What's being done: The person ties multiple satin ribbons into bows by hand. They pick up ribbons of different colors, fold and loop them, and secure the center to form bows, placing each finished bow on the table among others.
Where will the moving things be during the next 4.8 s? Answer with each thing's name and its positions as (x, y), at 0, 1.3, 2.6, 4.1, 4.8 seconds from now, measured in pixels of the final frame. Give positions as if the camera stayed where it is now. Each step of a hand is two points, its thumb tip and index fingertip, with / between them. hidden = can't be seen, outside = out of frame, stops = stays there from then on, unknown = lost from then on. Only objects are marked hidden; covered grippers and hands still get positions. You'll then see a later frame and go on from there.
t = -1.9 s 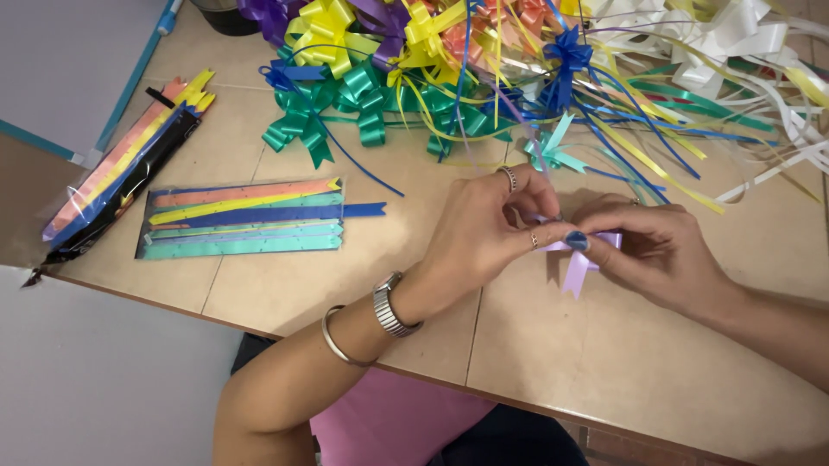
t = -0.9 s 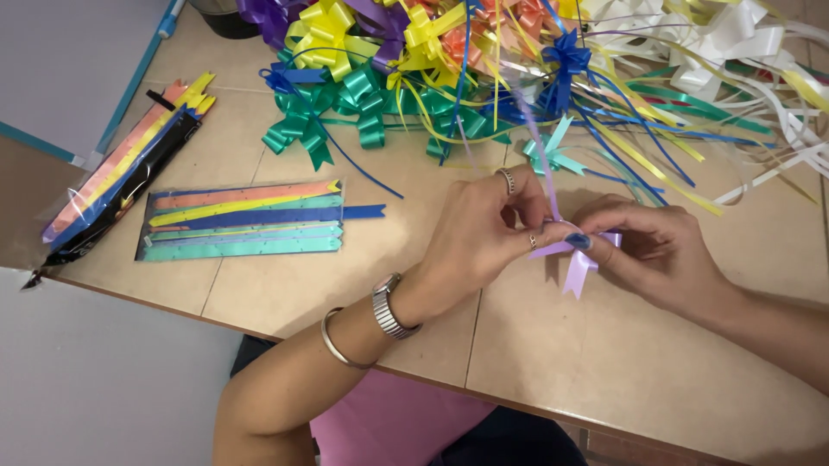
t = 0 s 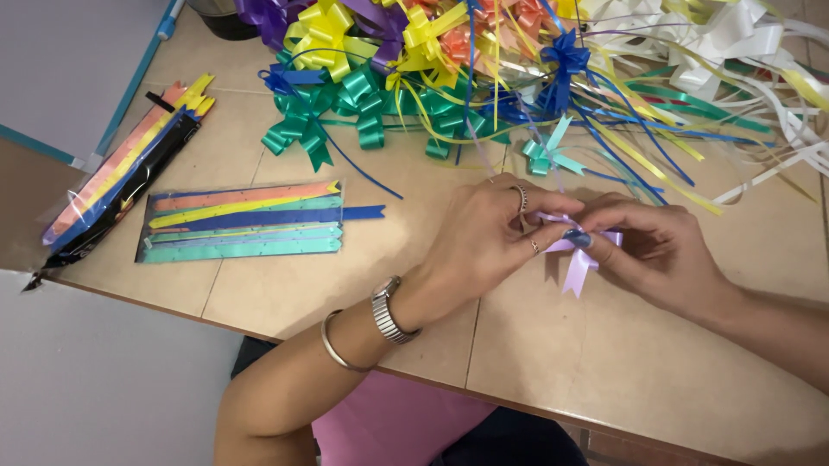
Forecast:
lilac ribbon bow: (582, 251) (581, 250) (570, 209) (511, 158) (587, 197)
left hand: (570, 227)/(579, 206) (560, 222)/(558, 220) (550, 207)/(558, 207) (478, 142)/(475, 149) (548, 191)/(549, 186)
right hand: (587, 241)/(572, 233) (587, 237)/(575, 230) (582, 265)/(589, 254) (607, 301)/(604, 286) (621, 209)/(595, 180)

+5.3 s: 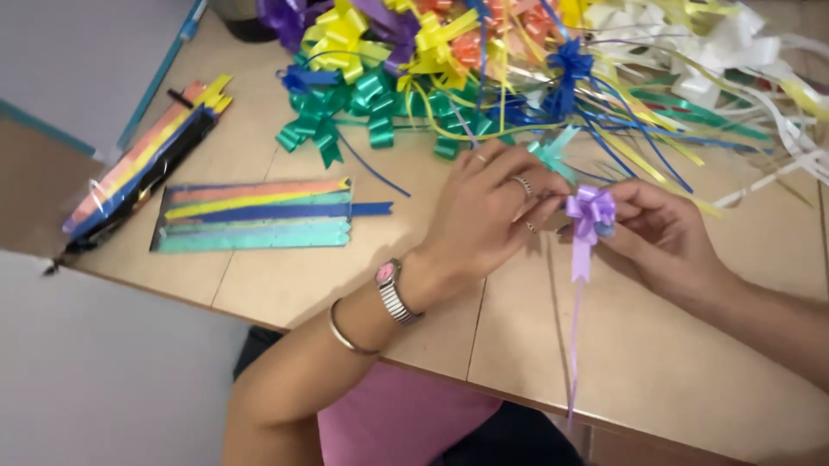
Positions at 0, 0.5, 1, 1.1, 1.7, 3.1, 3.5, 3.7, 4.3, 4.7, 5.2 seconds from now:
lilac ribbon bow: (589, 211) (619, 198) (563, 233) (567, 240) (551, 200) hidden hidden hidden hidden hidden hidden
blue pull-bow ribbon: (290, 211) (290, 211) (290, 211) (290, 211) (290, 211) (290, 211) (290, 211) (290, 211) (290, 211) (289, 223) (583, 300)
left hand: (558, 199)/(567, 188) (549, 233)/(557, 214) (583, 253)/(600, 216) (582, 260)/(601, 231) (571, 208)/(549, 185) unknown
right hand: (605, 232)/(595, 209) (633, 216)/(642, 218) (633, 238)/(634, 198) (644, 231)/(626, 183) (617, 231)/(573, 240) (618, 214)/(571, 235) (609, 228)/(563, 254) (611, 228)/(564, 255) (597, 234)/(568, 257) (595, 233)/(563, 254) (625, 194)/(568, 212)

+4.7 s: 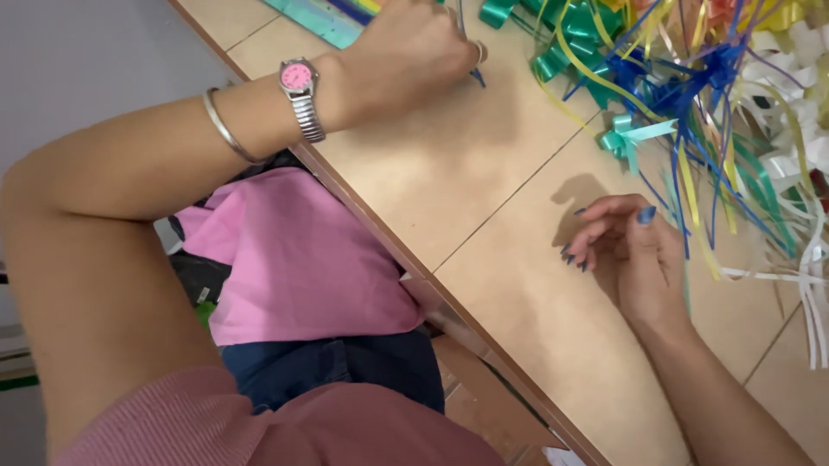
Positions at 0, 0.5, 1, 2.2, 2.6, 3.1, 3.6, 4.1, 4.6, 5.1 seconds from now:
blue pull-bow ribbon: (359, 16) (726, 200) (712, 230) (753, 334) outside outside outside outside outside outside
left hand: (445, 57)/(434, 65) (808, 62)/(784, 72) (642, 182)/(653, 152) (547, 215)/(562, 212) (605, 214)/(621, 206) (655, 220)/(684, 212) (647, 202)/(697, 179) (669, 191)/(692, 182) (662, 200)/(684, 191) (634, 211)/(647, 204)
right hand: (642, 210)/(588, 219) (690, 195)/(613, 189) (627, 213)/(630, 187) (642, 243)/(640, 225) (626, 234)/(639, 211) (631, 230)/(619, 228) (635, 228)/(638, 210) (642, 230)/(642, 222) (644, 230)/(643, 228) (646, 236)/(655, 222)

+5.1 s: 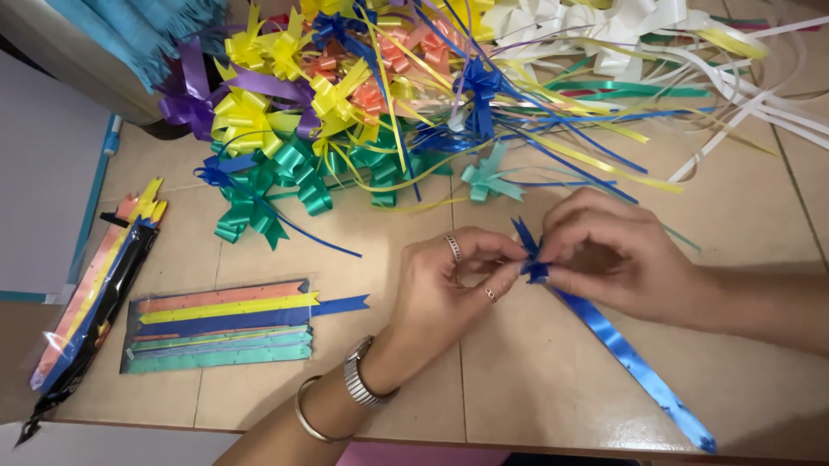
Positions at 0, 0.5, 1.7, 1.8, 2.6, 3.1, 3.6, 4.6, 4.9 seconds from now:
blue pull-bow ribbon: (606, 334) (619, 324) (566, 310) (557, 306) (577, 302) (584, 300) (558, 317) (550, 321) (541, 324)
left hand: (518, 267)/(519, 254) (518, 265)/(511, 249) (404, 190)/(391, 207) (363, 180)/(344, 194) (488, 255)/(484, 237) (482, 255)/(475, 249) (477, 283)/(492, 251) (476, 284)/(477, 267) (430, 251)/(424, 235)
right hand: (547, 276)/(542, 258) (550, 276)/(531, 261) (568, 302)/(545, 294) (573, 304)/(551, 293) (543, 254)/(526, 256) (544, 261)/(526, 248) (551, 307)/(539, 237) (548, 311)/(526, 294) (551, 340)/(524, 314)

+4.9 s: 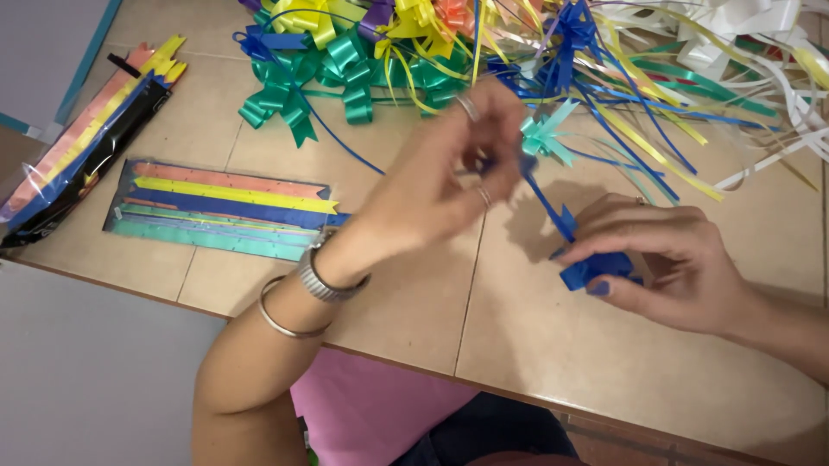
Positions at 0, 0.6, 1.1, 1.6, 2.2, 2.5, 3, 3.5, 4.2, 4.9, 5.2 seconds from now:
blue pull-bow ribbon: (593, 267) (585, 239) (573, 243) (579, 240) (582, 239) (582, 255) (574, 255) (578, 247) (570, 243) (561, 252) (566, 245)
left hand: (507, 168)/(515, 145) (535, 160)/(512, 169) (557, 198)/(550, 207) (573, 223)/(554, 226) (573, 225)/(549, 224) (579, 240)/(573, 227) (572, 224)/(567, 222) (568, 221)/(575, 215) (568, 216)/(566, 229) (568, 219)/(570, 238) (566, 223)/(563, 241)
right hand: (587, 288)/(563, 261) (619, 244)/(567, 225) (617, 242)/(560, 231) (579, 243)/(595, 226) (588, 224)/(590, 219) (579, 239)/(576, 236) (576, 240)/(578, 231) (586, 226)/(585, 213) (582, 230)/(583, 212) (580, 242)/(581, 210) (579, 246)/(572, 224)

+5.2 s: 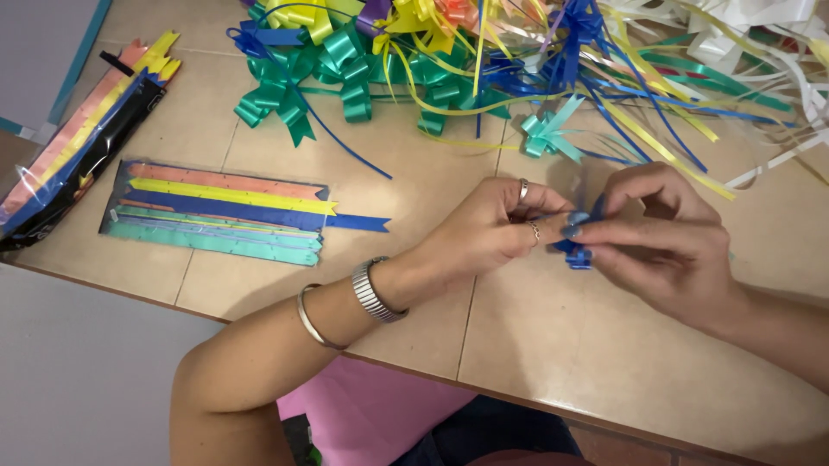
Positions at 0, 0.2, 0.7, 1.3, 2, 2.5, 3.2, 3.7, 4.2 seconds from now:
blue pull-bow ribbon: (575, 247) (573, 226) (577, 228) (564, 198) (527, 135) (604, 210) (580, 195) (568, 214) (550, 166)
left hand: (575, 224)/(571, 243) (570, 205)/(571, 223) (574, 224)/(578, 231) (551, 186)/(548, 190) (471, 100)/(471, 109) (588, 206)/(576, 212) (570, 208)/(586, 155) (577, 237)/(567, 191) (560, 188)/(539, 154)
right hand: (587, 247)/(580, 225) (594, 254)/(590, 239) (572, 237)/(586, 232) (593, 312)/(603, 300) (604, 279)/(608, 278) (578, 242)/(587, 265) (594, 218)/(576, 221) (601, 226)/(585, 235) (609, 188)/(602, 207)

